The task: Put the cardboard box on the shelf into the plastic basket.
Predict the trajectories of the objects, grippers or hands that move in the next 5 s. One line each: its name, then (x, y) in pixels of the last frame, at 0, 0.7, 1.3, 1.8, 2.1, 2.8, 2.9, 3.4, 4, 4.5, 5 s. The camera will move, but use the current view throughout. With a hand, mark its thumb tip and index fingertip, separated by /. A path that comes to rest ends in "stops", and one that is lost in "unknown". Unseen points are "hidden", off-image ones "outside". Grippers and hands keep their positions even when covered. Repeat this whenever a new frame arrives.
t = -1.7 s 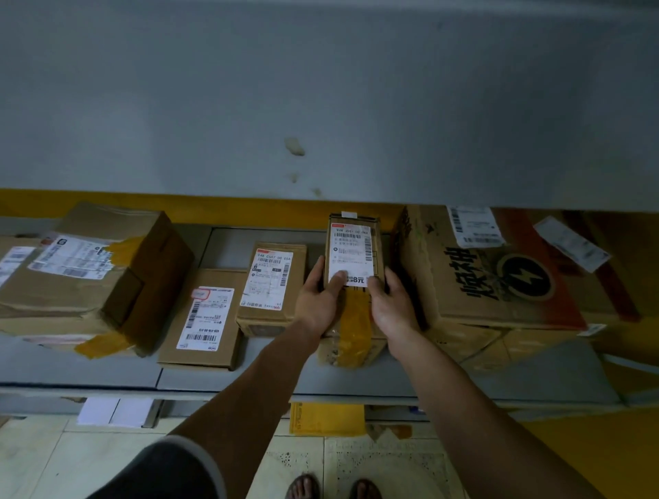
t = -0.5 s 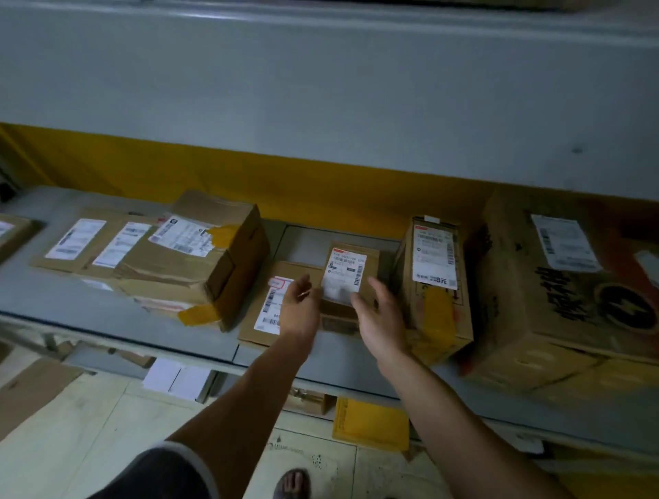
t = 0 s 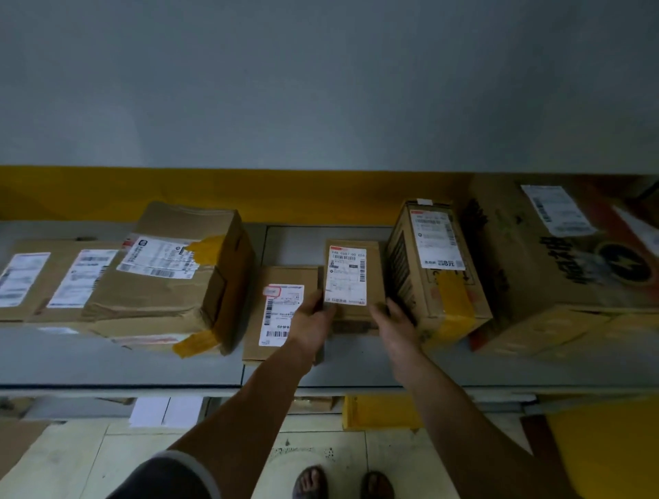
flat cardboard box with red-stamped label: (280, 313) (280, 313) (280, 313) (280, 313) (280, 313) (280, 313) (280, 313) (280, 313) (281, 317) (285, 323) (301, 333)
left hand: (335, 305)/(336, 290) (325, 336)/(316, 299) (328, 349)/(311, 306) (329, 331)/(324, 303) (332, 318)/(333, 298) (320, 310)/(322, 296) (310, 309)/(313, 297) (259, 327)/(251, 313) (254, 343)/(253, 328) (253, 368)/(247, 341) (261, 411)/(265, 353)
right hand: (372, 300)/(380, 291) (383, 333)/(390, 300) (394, 349)/(406, 308) (387, 327)/(392, 303) (380, 318)/(388, 298) (371, 307)/(389, 283) (371, 314)/(387, 285) (305, 351)/(311, 324) (303, 356)/(295, 348) (322, 367)/(321, 357) (338, 362)/(330, 354)

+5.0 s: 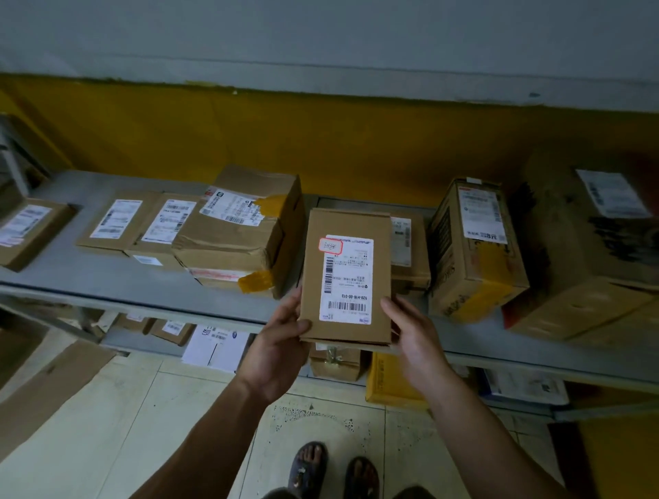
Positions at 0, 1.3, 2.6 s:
flat cardboard box with red-stamped label: (347, 278) (367, 282) outside
left hand: (313, 324)/(317, 285) (314, 308)/(325, 286) outside
right hand: (379, 300)/(373, 293) (408, 306)/(417, 288) outside

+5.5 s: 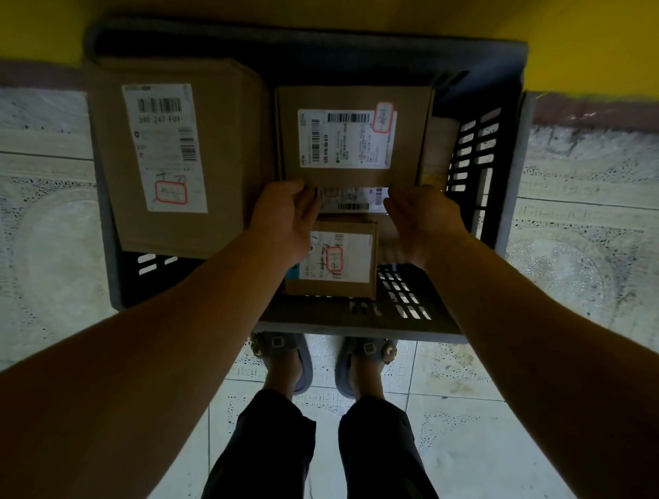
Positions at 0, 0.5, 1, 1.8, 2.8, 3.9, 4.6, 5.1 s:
right hand: (400, 197)/(403, 193) (382, 208)/(378, 197) (315, 281)/(317, 248) unknown

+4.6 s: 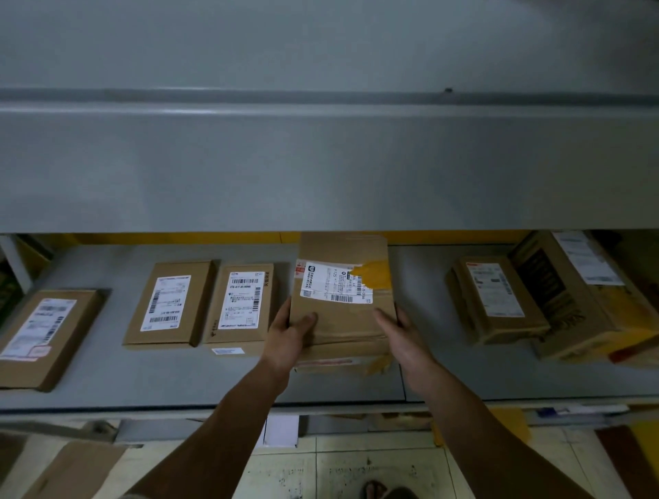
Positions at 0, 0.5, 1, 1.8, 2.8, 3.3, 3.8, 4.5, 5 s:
large worn cardboard box with yellow tape: (343, 298) (346, 300) (347, 305) (356, 302) (362, 292) stops
small cardboard box with white side sticker: (241, 307) (241, 307) (241, 307) (241, 307) (241, 307) (241, 307) (241, 307) (242, 306) (231, 318)
left hand: (316, 314)/(301, 292) (309, 348)/(292, 312) (310, 375)/(284, 328) (325, 329)/(303, 300) (319, 311)/(309, 294) (263, 341)/(262, 328) (205, 341)/(209, 332) (204, 336)/(206, 322) (183, 364)/(187, 339)
right hand: (374, 306)/(380, 296) (384, 341)/(386, 316) (388, 360)/(400, 325) (397, 316)/(398, 301) (403, 306)/(403, 303) (344, 325)/(350, 302) (254, 338)/(260, 314) (247, 327)/(252, 324) (244, 356)/(251, 340)

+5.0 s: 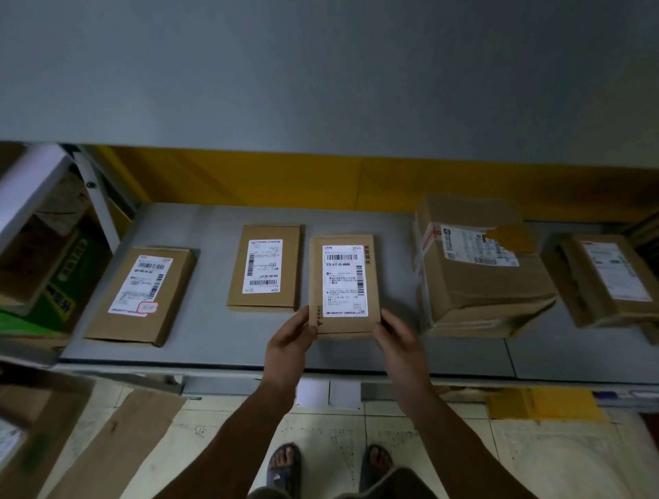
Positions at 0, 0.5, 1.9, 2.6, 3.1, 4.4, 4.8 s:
small cardboard box with white side sticker: (344, 285) (349, 275) (365, 275) stops
left hand: (312, 329)/(315, 304) (317, 337)/(311, 306) (334, 315)/(334, 290) (343, 298)/(350, 279) (326, 300)/(333, 291) (227, 295)/(218, 287) (224, 298)/(230, 290)
right hand: (372, 325)/(373, 309) (397, 323)/(393, 310) (403, 305)/(400, 292) (392, 293)/(392, 283) (395, 305)/(389, 295) (276, 302)/(279, 294) (275, 309)/(270, 313)

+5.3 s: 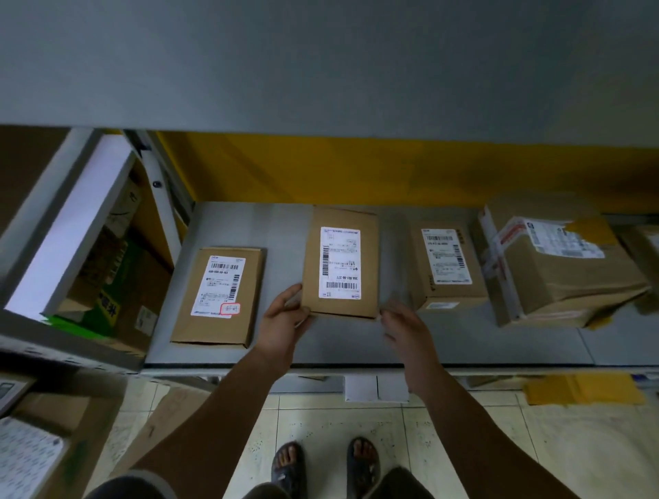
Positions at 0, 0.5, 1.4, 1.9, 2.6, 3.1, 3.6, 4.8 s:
flat cardboard box with red-stamped label: (218, 294) (218, 294) (218, 294) (218, 294) (218, 294) (218, 294) (220, 295) (238, 281)
left hand: (306, 309)/(306, 284) (303, 339)/(301, 301) (304, 321)/(305, 295) (314, 295)/(318, 282) (313, 297)/(320, 290) (222, 309)/(223, 300) (185, 317)/(183, 314) (186, 353)/(188, 310)
right hand: (382, 311)/(377, 306) (381, 289)/(371, 284) (378, 305)/(383, 285) (377, 290)/(379, 278) (375, 300)/(369, 291) (273, 329)/(274, 313) (234, 341)/(230, 344) (253, 327)/(256, 310)

